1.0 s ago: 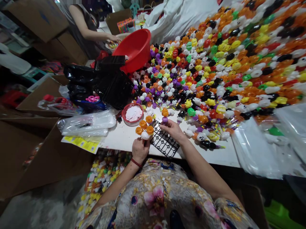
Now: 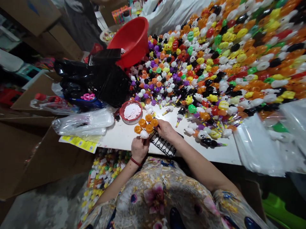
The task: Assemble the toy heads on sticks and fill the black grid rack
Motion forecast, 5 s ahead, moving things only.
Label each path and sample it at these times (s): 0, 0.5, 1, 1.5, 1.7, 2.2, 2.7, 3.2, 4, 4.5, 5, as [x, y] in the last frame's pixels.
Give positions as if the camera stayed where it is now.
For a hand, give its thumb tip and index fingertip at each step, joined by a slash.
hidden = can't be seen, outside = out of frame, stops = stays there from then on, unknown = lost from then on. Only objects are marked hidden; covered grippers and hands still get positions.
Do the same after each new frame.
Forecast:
yellow toy head on a stick: [189, 100] [189, 100] [189, 100] [173, 103] [163, 115] [172, 126] [171, 131] [167, 118] [162, 117] hidden hidden
left hand: [147, 137]/[146, 138] [147, 137]/[146, 139] [147, 136]/[146, 138] [146, 138]/[146, 137] [143, 142]/[143, 138] [153, 148]/[153, 135] [167, 136]/[164, 123] [157, 112]/[154, 110] [163, 104]/[160, 112] [169, 121]/[166, 121] [170, 128]/[172, 122]
right hand: [155, 126]/[152, 125] [163, 118]/[160, 117] [186, 103]/[191, 100] [169, 105]/[167, 98] [159, 120]/[161, 109] [168, 131]/[165, 126] [166, 137]/[165, 138] [161, 123]/[161, 120] [159, 124]/[158, 122] [161, 126]/[156, 124] [210, 128]/[208, 126]

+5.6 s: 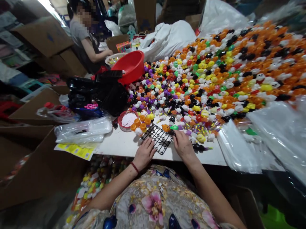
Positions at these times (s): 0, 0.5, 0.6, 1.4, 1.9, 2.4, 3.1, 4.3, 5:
black grid rack: [157, 139] [158, 133] stops
orange pumpkin toy on a stick: [166, 128] [156, 132] [153, 134] [144, 131] [150, 127] [142, 136] [144, 134] stops
left hand: [155, 149]/[155, 142] [148, 142]/[149, 137] [146, 141]/[148, 137] [145, 142]/[146, 138] [146, 141]/[148, 137] [146, 141]/[146, 137] [147, 141]/[147, 137] [165, 148]/[164, 148] [162, 148]/[161, 149]
right hand: [173, 135]/[170, 130] [152, 139]/[152, 138] [148, 139]/[148, 138] [146, 138]/[145, 137] [147, 136]/[146, 135] [148, 140]/[144, 139] [187, 132]/[185, 132] [180, 136]/[177, 133] [196, 122]/[194, 124]

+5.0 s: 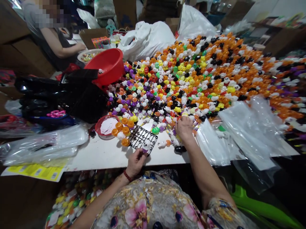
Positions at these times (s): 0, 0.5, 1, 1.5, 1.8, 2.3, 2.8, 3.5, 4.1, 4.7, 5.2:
white ghost toy with purple collar: [146, 146] [156, 153] [137, 165] [135, 146] [135, 142] [160, 135] [166, 135] [138, 132] [139, 132] [135, 136] [133, 135]
toy stick with red collar: hidden [152, 136] [147, 138] [143, 140] [140, 142] [141, 141] [140, 141] [132, 139] hidden hidden hidden
left hand: [146, 153]/[145, 154] [148, 159]/[152, 156] [132, 170]/[135, 168] [138, 162]/[141, 161] [140, 157]/[144, 154] [143, 153]/[148, 149] [142, 141]/[143, 141] [130, 134]/[130, 134] [132, 134]/[128, 134] [132, 133]/[128, 134] [130, 135]/[136, 130]
right hand: [177, 123]/[176, 125] [160, 128]/[157, 126] [129, 135]/[127, 133] [135, 133]/[131, 133] [141, 146]/[139, 148] [155, 144]/[154, 146] [158, 142]/[157, 142] [135, 137]/[133, 135] [133, 138]/[134, 136] [134, 140]/[132, 136] [132, 139]/[130, 138]

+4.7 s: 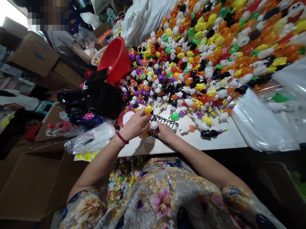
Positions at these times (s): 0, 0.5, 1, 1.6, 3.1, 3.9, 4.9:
white ghost toy with orange collar: [185, 130] [185, 130] [185, 130] [185, 130] hidden [160, 123] [155, 119]
left hand: [149, 123]/[146, 125] [147, 125]/[153, 120] [152, 134]/[156, 125] [154, 134]/[155, 121] [153, 127]/[155, 123] stops
right hand: [153, 129]/[151, 126] [152, 129]/[150, 128] [151, 129]/[149, 128] [197, 129]/[194, 126] [178, 119]/[169, 117] [166, 124]/[164, 123] [157, 124]/[154, 121]

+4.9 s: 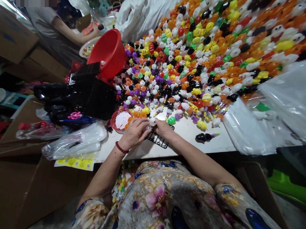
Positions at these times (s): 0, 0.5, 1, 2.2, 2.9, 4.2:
toy stick with orange collar: hidden hidden hidden [208, 113] [158, 119] hidden
left hand: [150, 129]/[152, 124] [154, 134]/[158, 121] [153, 131]/[156, 120] [154, 130]/[157, 120] [152, 125]/[157, 119] [155, 125]/[158, 117]
right hand: [154, 126]/[150, 123] [151, 126]/[148, 126] [197, 126]/[197, 124] [209, 114]/[208, 111] [161, 115]/[158, 114] [199, 110]/[198, 108]

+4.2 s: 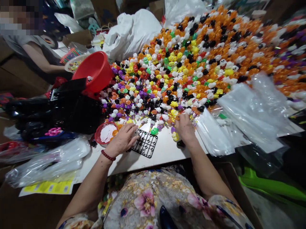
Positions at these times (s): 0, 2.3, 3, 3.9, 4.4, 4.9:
green toy head on a stick: [154, 131] [154, 131] [153, 126] [136, 144] [132, 150] [132, 149]
left hand: [137, 136]/[140, 128] [143, 142]/[145, 129] [138, 158]/[141, 152] [136, 156]/[140, 149] stops
right hand: [175, 120]/[174, 119] [140, 132]/[137, 129] [153, 137]/[154, 138] [138, 149]/[137, 149] [139, 151]/[138, 148] [192, 144]/[188, 138]

